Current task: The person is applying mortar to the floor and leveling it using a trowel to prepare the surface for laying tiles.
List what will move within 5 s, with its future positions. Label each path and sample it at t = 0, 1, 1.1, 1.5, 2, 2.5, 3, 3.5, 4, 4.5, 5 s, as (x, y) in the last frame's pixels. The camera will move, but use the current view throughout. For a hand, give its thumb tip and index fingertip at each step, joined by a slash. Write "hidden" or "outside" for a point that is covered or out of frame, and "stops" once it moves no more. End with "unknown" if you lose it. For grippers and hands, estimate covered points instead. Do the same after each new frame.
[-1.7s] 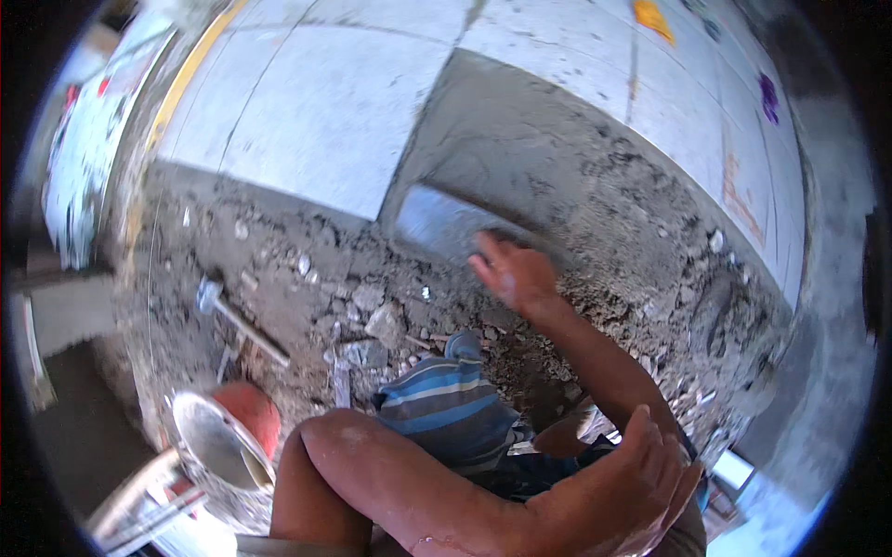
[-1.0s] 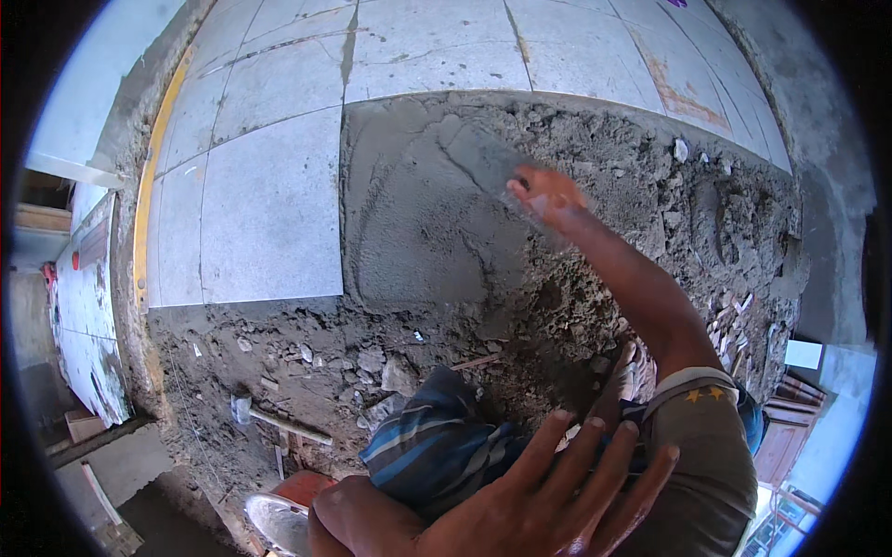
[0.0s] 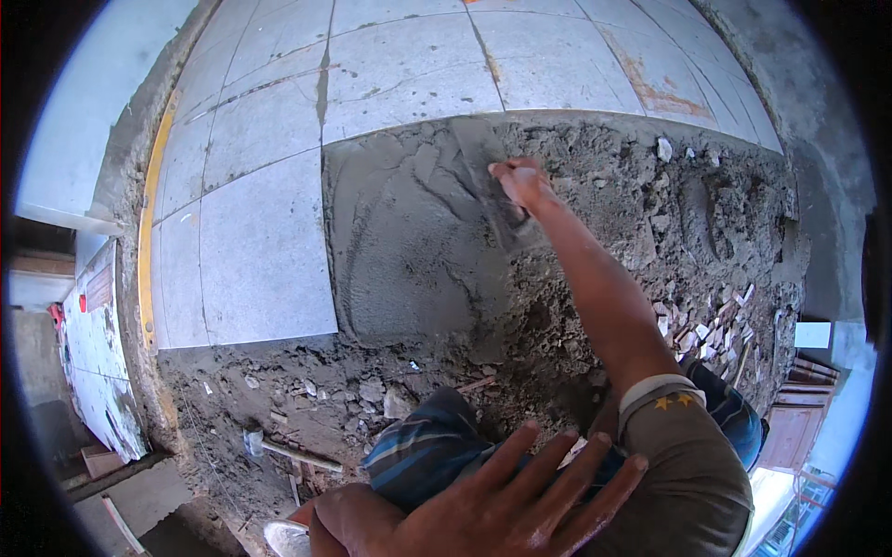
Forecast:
rectangular steel trowel: (495, 182) (519, 199) (507, 198) (414, 199) (416, 179) (482, 191) (371, 209) (464, 173) (473, 195) (434, 195) (403, 262)
left hand: (583, 510)/(641, 459) (580, 525)/(634, 484) (568, 520)/(623, 488) (572, 507)/(624, 474) (583, 531)/(639, 471) (581, 525)/(629, 474) (567, 530)/(621, 478) (568, 536)/(622, 483) (586, 539)/(638, 489) (608, 513)/(641, 456) (607, 501)/(634, 437)
right hand: (491, 165)/(501, 180) (509, 190)/(516, 197) (505, 185)/(507, 197) (409, 177)/(422, 184) (427, 191)/(439, 182) (470, 180)/(486, 177) (363, 192)/(380, 192) (457, 167)/(473, 163) (461, 192)/(473, 191) (432, 184)/(441, 178) (420, 266)/(417, 248)

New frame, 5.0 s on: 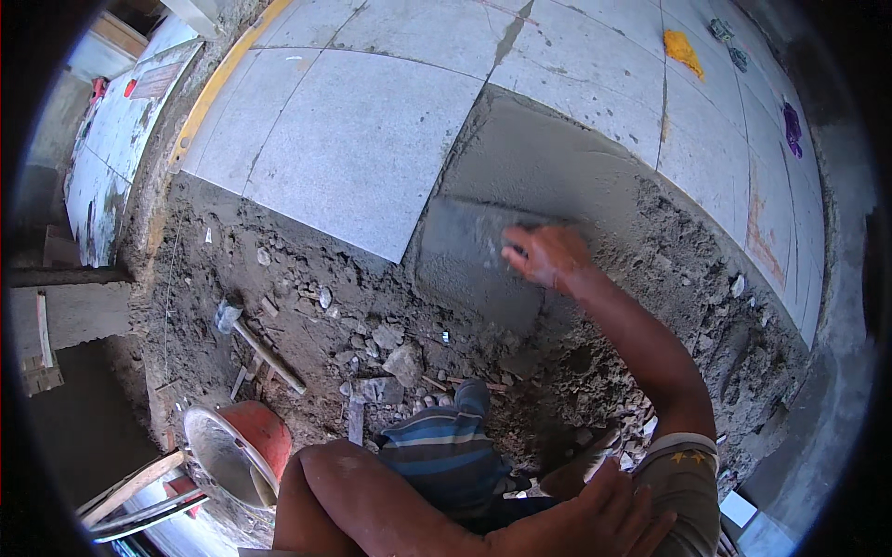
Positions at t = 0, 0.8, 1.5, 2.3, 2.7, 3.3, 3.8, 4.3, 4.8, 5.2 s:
rectangular steel trowel: (496, 237) (551, 253) (680, 296) (664, 364) (677, 280) (627, 243) (619, 262) (622, 226) (652, 282) (644, 260)
left hand: (618, 553)/(664, 508) (609, 549)/(664, 503) outside/(644, 538) (624, 547)/(670, 526) outside/(663, 535) outside/(659, 537) unknown
right hand: (512, 251)/(516, 233) (563, 258)/(567, 246) (686, 300)/(693, 304) (659, 357)/(665, 362) (671, 282)/(683, 288) (637, 228)/(631, 238) (630, 254)/(632, 255) (628, 225)/(639, 228) (654, 267)/(650, 285) (656, 245)/(643, 254)

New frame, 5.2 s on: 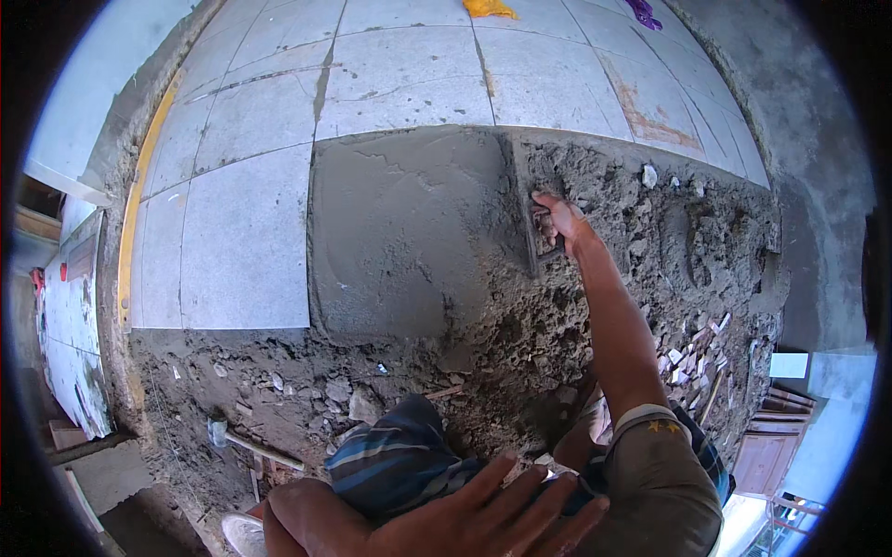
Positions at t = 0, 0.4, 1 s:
rectangular steel trowel: (531, 209) (517, 191) (499, 195)
left hand: outside/(605, 501) (555, 540)/(626, 478) (566, 526)/(632, 466)
right hand: (533, 190)/(529, 204) (519, 179)/(517, 188) (498, 179)/(500, 191)

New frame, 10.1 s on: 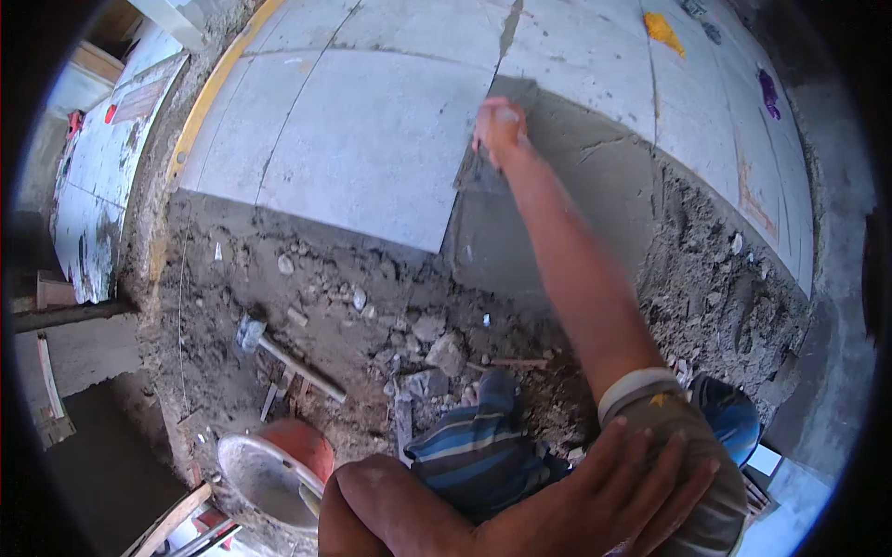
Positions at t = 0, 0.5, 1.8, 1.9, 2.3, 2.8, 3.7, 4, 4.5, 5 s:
rectangular steel trowel: (492, 136) (458, 220) (510, 169) (515, 171) (577, 176) (554, 114) (559, 111) (650, 132) (692, 191) (575, 134)
right hand: (477, 111)/(473, 111) (402, 216)/(414, 205) (507, 152)/(503, 153) (509, 153)/(506, 156) (587, 172)/(589, 165) (548, 100)/(561, 102) (553, 90)/(572, 99) (621, 109)/(635, 121) (694, 183)/(700, 187) (572, 132)/(580, 123)

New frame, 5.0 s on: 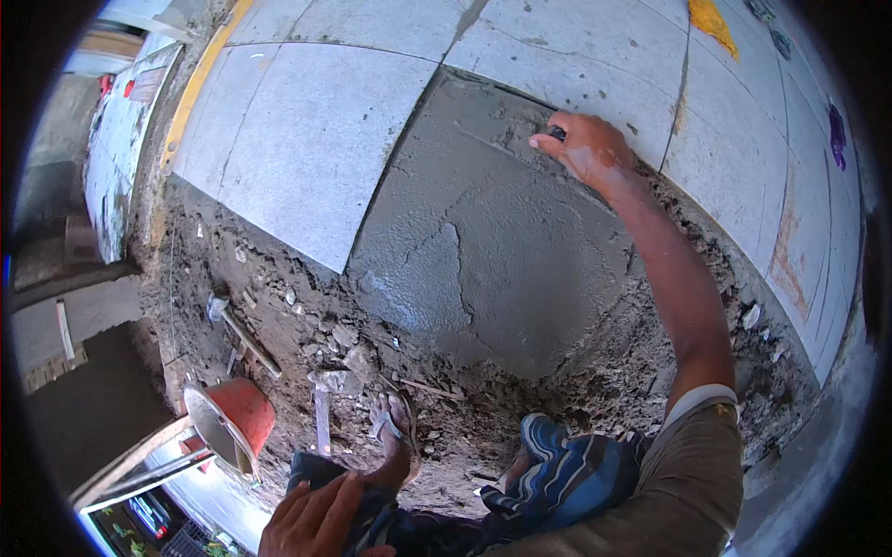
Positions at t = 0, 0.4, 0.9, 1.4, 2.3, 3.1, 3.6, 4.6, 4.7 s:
rectangular steel trowel: (541, 143) (519, 144) (516, 146) (550, 166) (646, 173) (543, 250) (550, 190) (477, 272) (491, 204)
left hand: (381, 554)/(354, 477) outside/(322, 491) outside/(323, 505) outside/(341, 529) (392, 524)/(361, 486) (399, 521)/(367, 483) (400, 538)/(365, 502) (405, 548)/(370, 513) (404, 551)/(368, 516)
right hand: (532, 142)/(553, 129) (517, 152)/(541, 142) (509, 161)/(537, 152) (544, 191)/(561, 180) (629, 157)/(638, 151) (544, 259)/(565, 237) (535, 179)/(557, 169) (481, 287)/(503, 266) (492, 225)/(517, 210)

